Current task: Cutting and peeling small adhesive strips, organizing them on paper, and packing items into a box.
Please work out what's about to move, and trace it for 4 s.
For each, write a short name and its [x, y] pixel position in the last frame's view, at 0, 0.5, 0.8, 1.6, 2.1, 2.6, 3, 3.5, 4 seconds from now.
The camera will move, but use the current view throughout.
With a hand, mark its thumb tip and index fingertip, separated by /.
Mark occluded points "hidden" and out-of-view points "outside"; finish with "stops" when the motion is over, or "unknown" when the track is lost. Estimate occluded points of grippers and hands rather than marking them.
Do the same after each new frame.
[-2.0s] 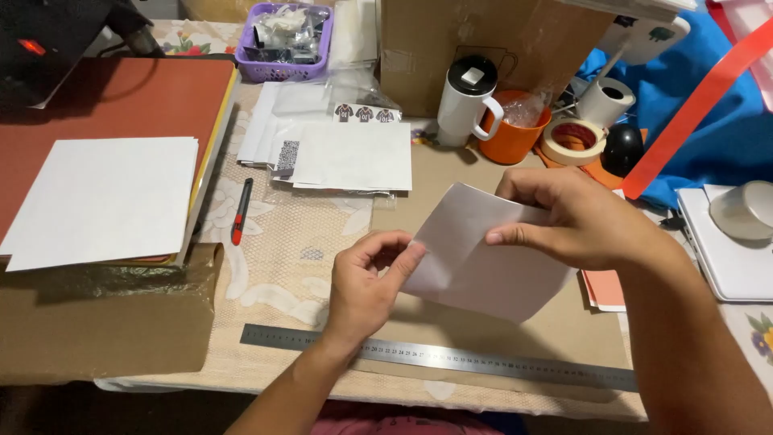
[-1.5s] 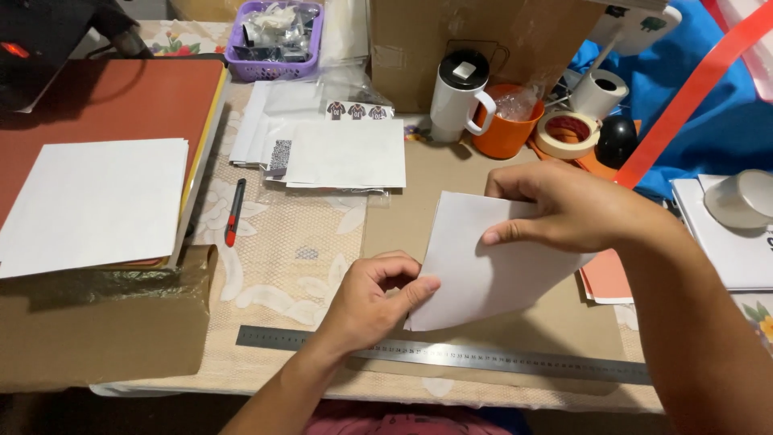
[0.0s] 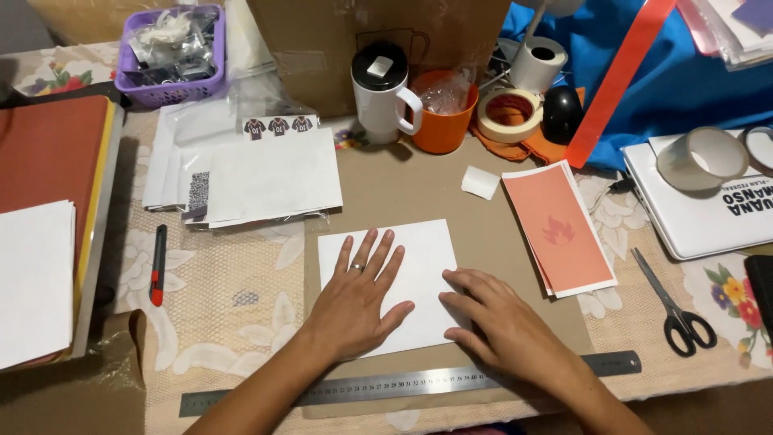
black-handled scissors: [676, 312] [676, 312] [676, 312] [687, 314] [708, 358] [576, 347] [422, 333] [420, 326] [417, 325]
white adhesive label piece: [479, 182] [467, 181] [427, 265] [392, 273] [387, 270] [393, 271] [383, 280] stops
left hand: [414, 304]/[403, 247] [412, 298]/[397, 248] [423, 291]/[408, 235] [395, 276]/[397, 262] [389, 269]/[385, 265] [393, 272]/[390, 267] [390, 283]/[389, 276] stops
right hand: [445, 334]/[442, 300] [483, 191]/[482, 188] [441, 264]/[431, 240] [692, 335]/[703, 325] [714, 384]/[736, 360] unknown

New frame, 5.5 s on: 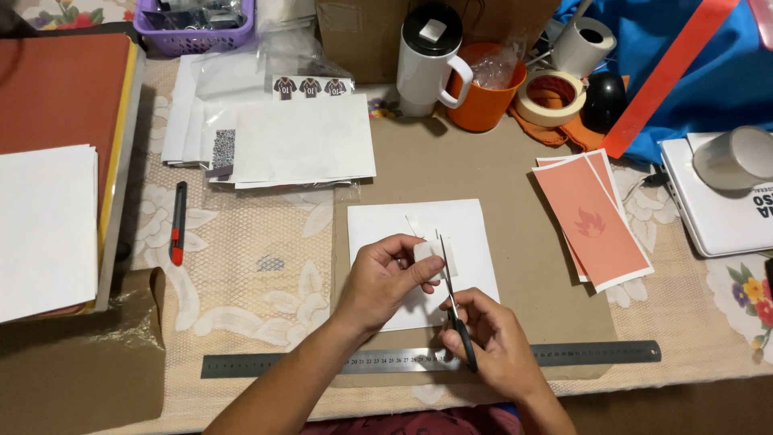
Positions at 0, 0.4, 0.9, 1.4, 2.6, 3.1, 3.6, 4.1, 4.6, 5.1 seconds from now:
black-handled scissors: [454, 308] [456, 306] [456, 300] [457, 306] [453, 305] [457, 307] [451, 311] [452, 309] [450, 307] [530, 228]
white adhesive label piece: [432, 257] [433, 258] [429, 254] [426, 244] [436, 256] [437, 253] [439, 256] [440, 259] [439, 256] [409, 235]
left hand: [441, 263]/[435, 256] [444, 268]/[437, 264] [440, 266]/[431, 246] [431, 255]/[433, 238] [440, 266]/[434, 253] [440, 267]/[431, 252] [443, 270]/[436, 255] [447, 273]/[436, 263] [446, 272]/[435, 261] [420, 241]/[417, 232]
right hand: [443, 333]/[442, 313] [443, 334]/[444, 315] [441, 325]/[448, 311] [443, 332]/[443, 316] [438, 330]/[443, 316] [442, 332]/[443, 317] [435, 336]/[438, 322] [437, 335]/[441, 322] [434, 334]/[444, 317] [511, 247]/[530, 231]

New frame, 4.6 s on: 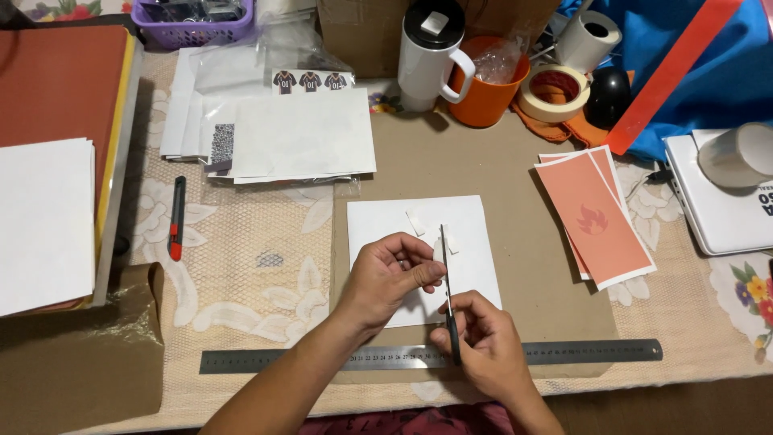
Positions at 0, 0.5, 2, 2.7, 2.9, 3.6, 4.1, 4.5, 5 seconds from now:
black-handled scissors: [449, 304] [531, 225] [673, 297] [681, 296] stops
white adhesive label piece: [438, 254] [409, 232] [399, 227] [429, 238] [428, 239] [436, 242] [490, 210] [457, 215] [475, 199]
left hand: [445, 270]/[434, 258] [420, 238]/[417, 229] [407, 229]/[393, 212] [427, 249]/[410, 217] [428, 254]/[406, 216] [423, 258]/[414, 221] [414, 196]/[422, 199] [524, 112]/[527, 114] [548, 102]/[553, 108]
right hand: [433, 332]/[444, 315] [512, 245]/[531, 229] [681, 305]/[684, 295] [439, 240]/[434, 236] [436, 244]/[433, 238] [453, 230]/[448, 227] [506, 180]/[502, 182] [455, 217]/[461, 219] [474, 203]/[476, 200]

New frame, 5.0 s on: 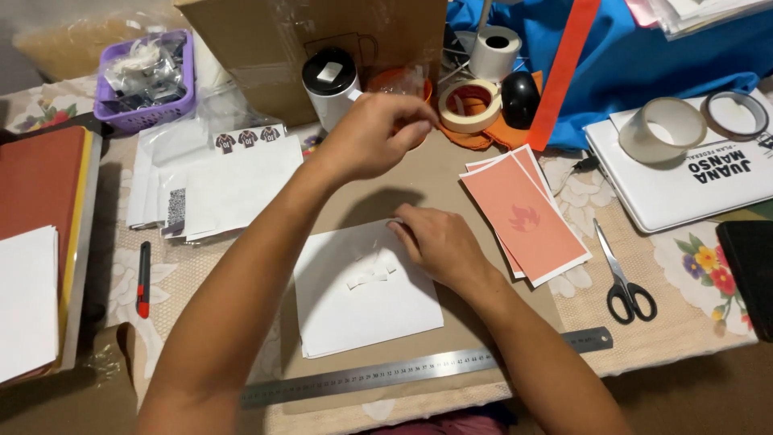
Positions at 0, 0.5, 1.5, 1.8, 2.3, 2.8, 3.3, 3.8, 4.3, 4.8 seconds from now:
white adhesive label piece: [395, 221] [375, 233] [337, 247] [335, 245] [333, 242] [324, 242] [362, 278] [394, 305] [442, 315] [427, 281]
small white adhesive strip: [379, 274] [379, 274] [379, 274] [398, 254] [422, 228] [426, 221] [431, 213] stops
left hand: [427, 125]/[436, 129] [362, 252]/[372, 228] [330, 252]/[323, 223] [327, 251]/[323, 223] [317, 249]/[319, 222] [294, 237]/[307, 220] [347, 274]/[357, 237] [364, 290]/[374, 244] [377, 271]/[360, 226] [366, 255]/[357, 231]
right hand: [393, 225]/[398, 222] [378, 231]/[385, 221] [415, 211]/[401, 208] [384, 261]/[368, 252] [436, 215]/[430, 210] [426, 235]/[413, 229] [383, 279]/[378, 253] [405, 309]/[409, 296] [447, 330]/[461, 303] [422, 297]/[450, 265]

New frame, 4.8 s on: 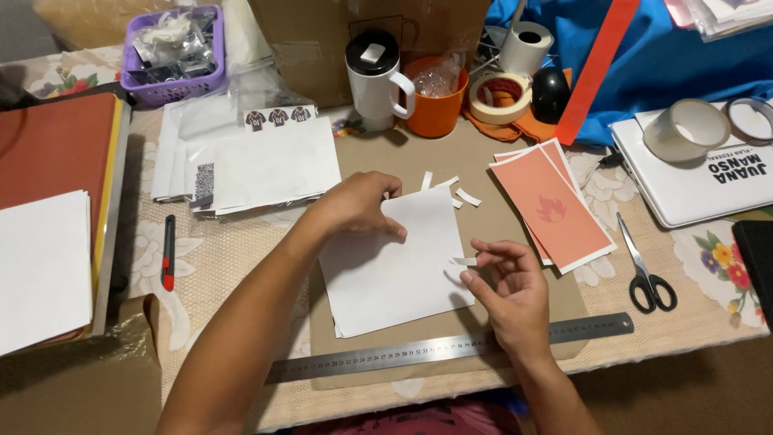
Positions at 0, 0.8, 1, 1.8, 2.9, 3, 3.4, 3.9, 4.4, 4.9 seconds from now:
white paper stack: [394, 260] [396, 266] [396, 266] [398, 270] [412, 275] [415, 273] [405, 266] [397, 267] [384, 250] [375, 215]
white adhesive label piece: [465, 261] [460, 248] [461, 248] [462, 250] hidden hidden hidden hidden [446, 223] hidden
left hand: [404, 232]/[394, 209] [404, 252]/[394, 227] [403, 254]/[393, 230] [403, 260]/[392, 239] [397, 264]/[438, 258] [399, 266]/[438, 261] [419, 260]/[418, 252] [423, 258]/[421, 239] [396, 236]/[395, 215] [346, 198]/[338, 200]
right hand: [460, 276]/[488, 246] [458, 248]/[500, 228] [462, 247]/[508, 225] [468, 248]/[515, 220] [473, 261]/[475, 253] [474, 261]/[470, 258] [467, 259]/[467, 253] [465, 251]/[460, 256] [490, 250]/[485, 216] [482, 223]/[483, 205]

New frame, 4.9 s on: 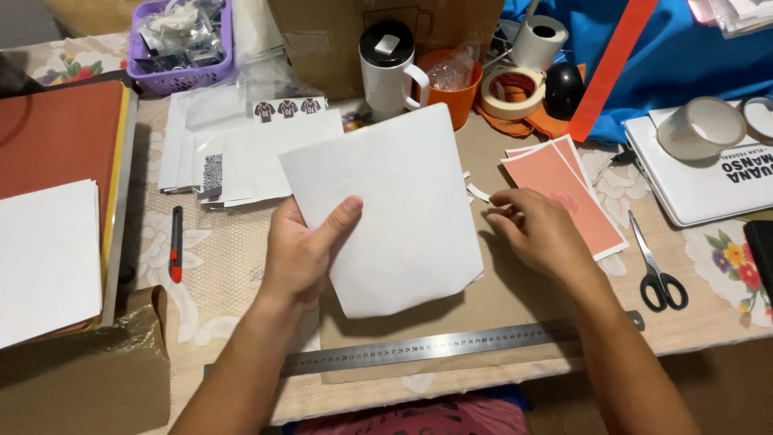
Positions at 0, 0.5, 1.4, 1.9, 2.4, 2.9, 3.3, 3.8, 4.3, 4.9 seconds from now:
white paper stack: [386, 211] [388, 271] [390, 273] [390, 273] [390, 273] [390, 273] [390, 273] [387, 273] [386, 271] [376, 267]
small white adhesive strip: [470, 188] [473, 184] [418, 235] [415, 234] [416, 233] [433, 238] [446, 241] [462, 246] [480, 258] [472, 252]
left hand: [359, 193]/[351, 196] [354, 255]/[311, 214] [410, 249]/[417, 247] [413, 241]/[419, 244] [405, 248]/[404, 254] [409, 239]/[409, 239] [397, 239]/[394, 243] [378, 234]/[375, 203] [382, 248]/[374, 211] [371, 239]/[352, 214]
right hand: [492, 221]/[493, 203] [479, 196]/[477, 193] [444, 223]/[428, 230] [419, 250]/[418, 238] [477, 195]/[463, 196] [506, 139]/[490, 146] [537, 55]/[522, 72] [482, 251]/[468, 243] [498, 270]/[492, 248] [474, 259]/[473, 252]

